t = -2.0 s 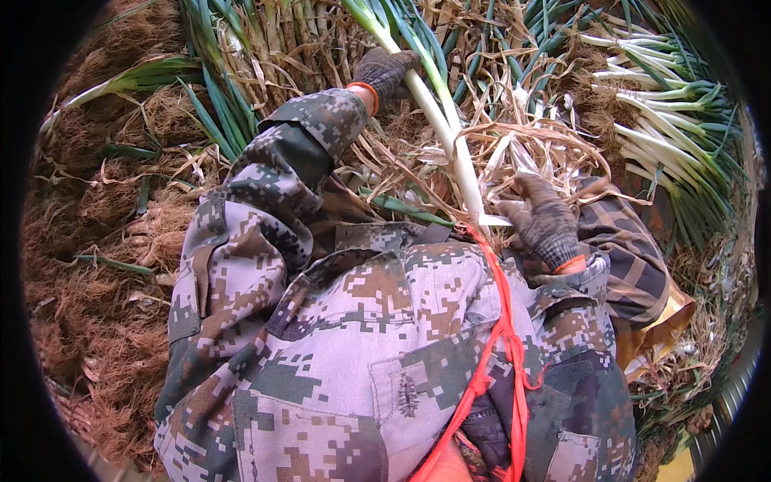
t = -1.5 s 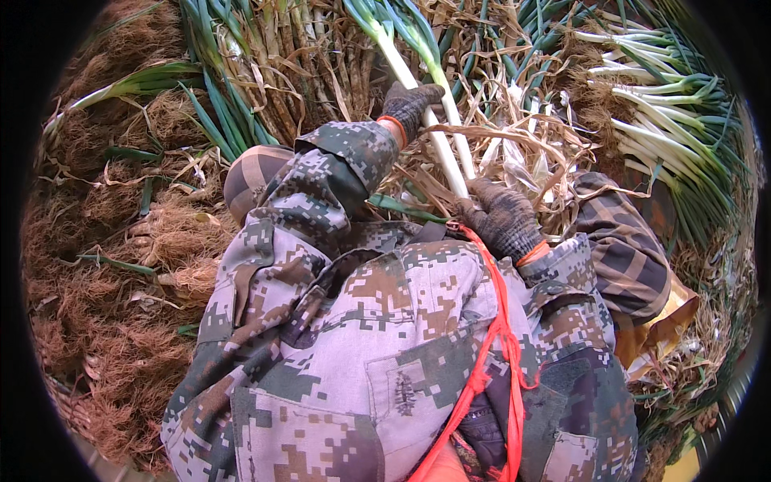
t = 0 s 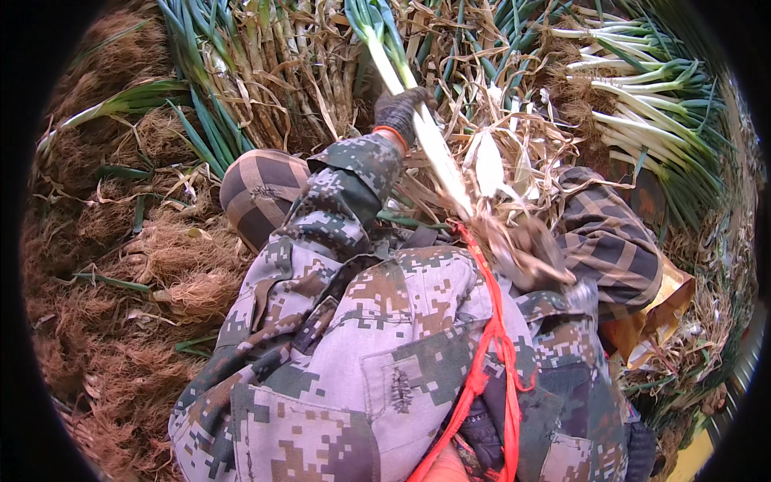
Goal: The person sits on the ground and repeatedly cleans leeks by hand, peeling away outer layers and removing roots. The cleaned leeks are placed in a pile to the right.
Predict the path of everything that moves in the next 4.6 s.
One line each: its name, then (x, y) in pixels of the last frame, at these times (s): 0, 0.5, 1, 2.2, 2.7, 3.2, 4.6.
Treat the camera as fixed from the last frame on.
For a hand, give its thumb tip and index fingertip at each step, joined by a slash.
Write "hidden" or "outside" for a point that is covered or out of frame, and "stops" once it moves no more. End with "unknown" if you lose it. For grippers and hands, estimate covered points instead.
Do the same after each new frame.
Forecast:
pair of leeks: (412, 104) (421, 96) (419, 99) (422, 66) (394, 17) (340, 22) (339, 48)
left hand: (429, 94)/(421, 94) (450, 89)/(435, 81) (449, 93)/(436, 88) (433, 43)/(430, 35) outside outside outside
right hand: (513, 218)/(504, 221) (453, 180)/(459, 170) (477, 174)/(475, 176) (465, 61)/(460, 72) (450, 20)/(441, 27) (449, 82)/(449, 73) (510, 233)/(512, 214)

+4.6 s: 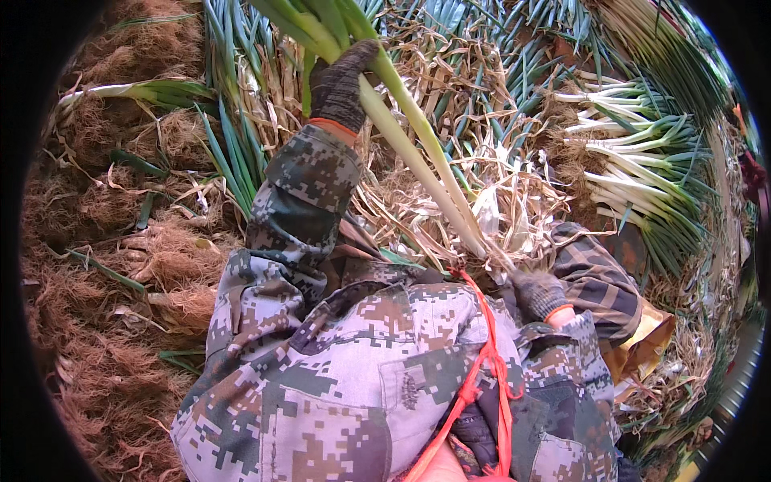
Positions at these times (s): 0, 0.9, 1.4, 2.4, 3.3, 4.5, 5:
pair of leeks: (379, 96) (397, 96) (387, 89) (392, 102) (414, 117) (376, 97) (380, 105)
left hand: (379, 50)/(371, 46) (399, 60)/(392, 55) (378, 46)/(383, 37) (409, 88)/(393, 75) (418, 89)/(410, 62) (384, 68)/(375, 73) (389, 80)/(378, 82)
right hand: (503, 280)/(506, 263) (457, 143)/(456, 136) (505, 148)/(485, 161) (456, 184)/(459, 169) (464, 186)/(456, 190) (487, 244)/(500, 203) (503, 278)/(507, 244)

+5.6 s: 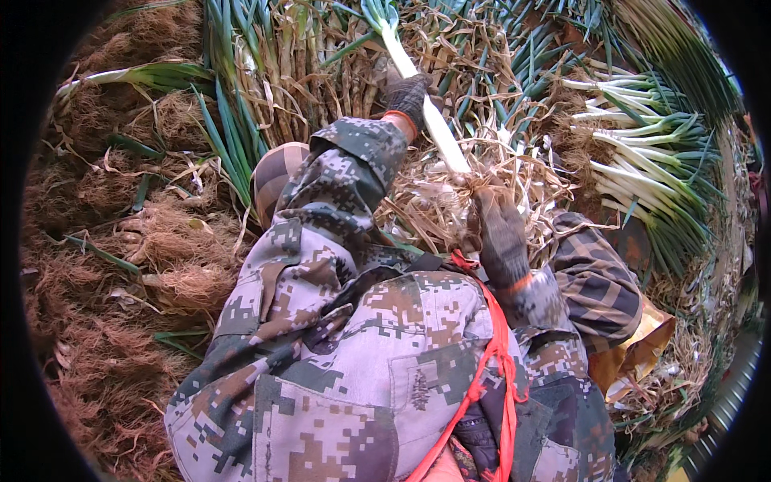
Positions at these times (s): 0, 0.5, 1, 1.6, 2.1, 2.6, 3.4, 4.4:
pair of leeks: (416, 87) (450, 104) (471, 127) (476, 144) (501, 131) (705, 157) hidden hidden
left hand: (427, 74)/(416, 73) (465, 110)/(445, 80) (471, 144)/(474, 144) (431, 93)/(434, 104) (508, 123)/(504, 125) (564, 127)/(554, 110) (416, 163)/(402, 162) (437, 20)/(442, 30)
right hand: (483, 195)/(481, 169) (509, 212)/(513, 189) (487, 189)/(481, 176) (496, 217)/(490, 201) (510, 246)/(512, 205) (665, 180)/(674, 168) (480, 175)/(481, 162) (485, 237)/(493, 214)

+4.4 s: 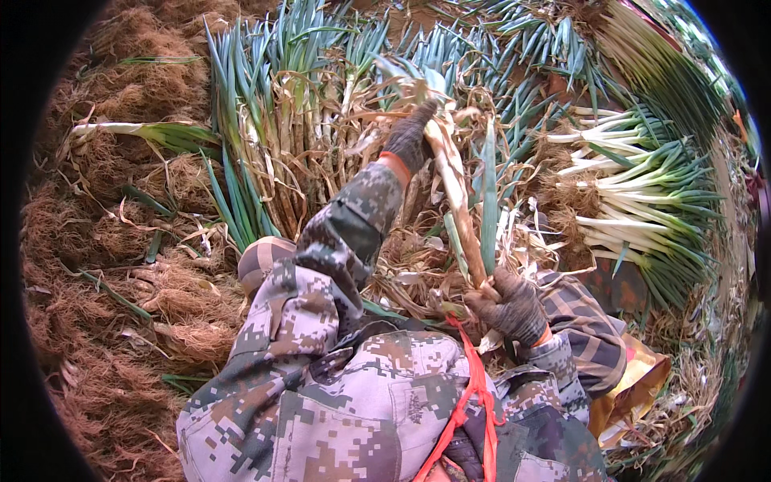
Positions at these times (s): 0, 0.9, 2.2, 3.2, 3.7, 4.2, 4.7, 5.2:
single leek: (440, 145) (424, 159) (380, 155) (408, 172) (390, 162) (363, 153) (299, 129) (319, 121)
left hand: (427, 101)/(432, 108) (359, 133)/(362, 132) (359, 108)/(364, 107) (397, 149)/(402, 146) (377, 129)/(380, 120) (332, 101)/(341, 108) (261, 81)/(269, 85) (322, 95)/(322, 107)
right hand: (470, 296)/(476, 275) (462, 271)/(470, 236) (444, 278)/(444, 246) (447, 192)/(444, 174) (401, 218)/(396, 202) (447, 282)/(444, 271) (407, 256)/(417, 225) (382, 219)/(389, 212)

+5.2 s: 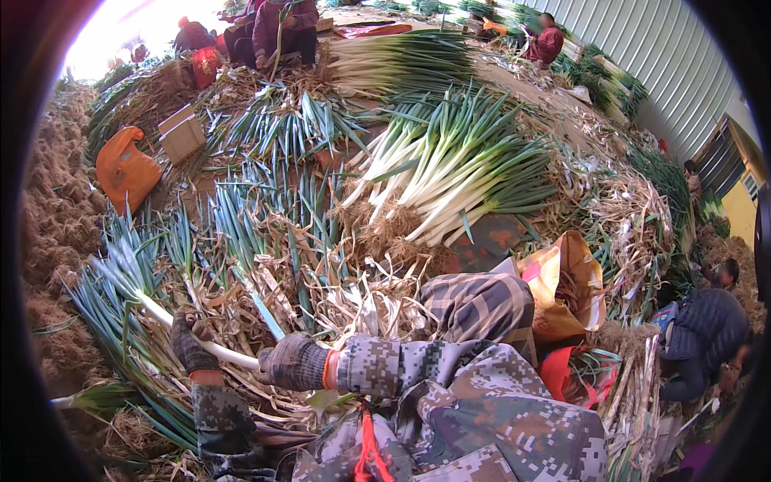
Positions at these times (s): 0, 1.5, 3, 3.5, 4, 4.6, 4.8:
single leek: (187, 331) (206, 323) hidden hidden hidden hidden hidden
single leek: hidden hidden (280, 301) (270, 300) (221, 299) (183, 318) (185, 321)
left hand: (175, 310)/(182, 319) (170, 299)/(167, 308) (352, 354)/(343, 359) (231, 302)/(240, 309) (181, 280)/(192, 270) (153, 299)/(159, 292) (147, 303)/(155, 304)
right hand: (276, 367)/(276, 359) (345, 377)/(327, 355) (291, 330)/(297, 318) (328, 346)/(323, 343) (296, 347)/(280, 322) (330, 395)/(325, 386) (415, 379)/(403, 365)

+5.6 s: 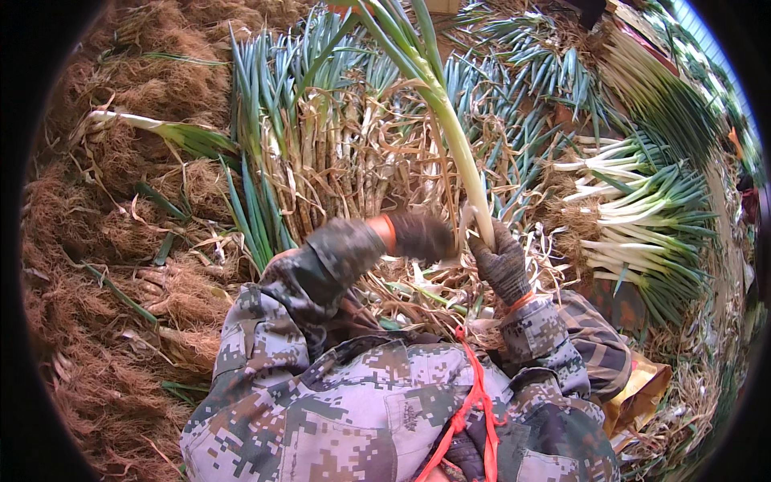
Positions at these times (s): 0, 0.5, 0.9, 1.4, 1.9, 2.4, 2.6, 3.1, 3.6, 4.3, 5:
single leek: (452, 127) (473, 156) (443, 156) (444, 153) (487, 158) (467, 153) (453, 153) (488, 149) (431, 146) (342, 145) (373, 151)
left hand: (444, 259)/(444, 258) (433, 165)/(436, 160) (456, 153)/(461, 168) (419, 142)/(432, 152) (441, 151)/(457, 151) (468, 180)/(478, 185) (448, 171)/(452, 184) (437, 275)/(427, 268) (445, 148)/(440, 143) (322, 95)/(320, 99) (350, 99)/(363, 105)
right hand: (471, 240)/(479, 222) (483, 250)/(484, 236) (457, 262)/(467, 245) (451, 261)/(457, 236) (473, 260)/(484, 237) (463, 265)/(465, 246) (458, 263)/(464, 242) (482, 263)/(487, 250) (461, 240)/(471, 209) (469, 276)/(478, 237) (437, 230)/(430, 228)

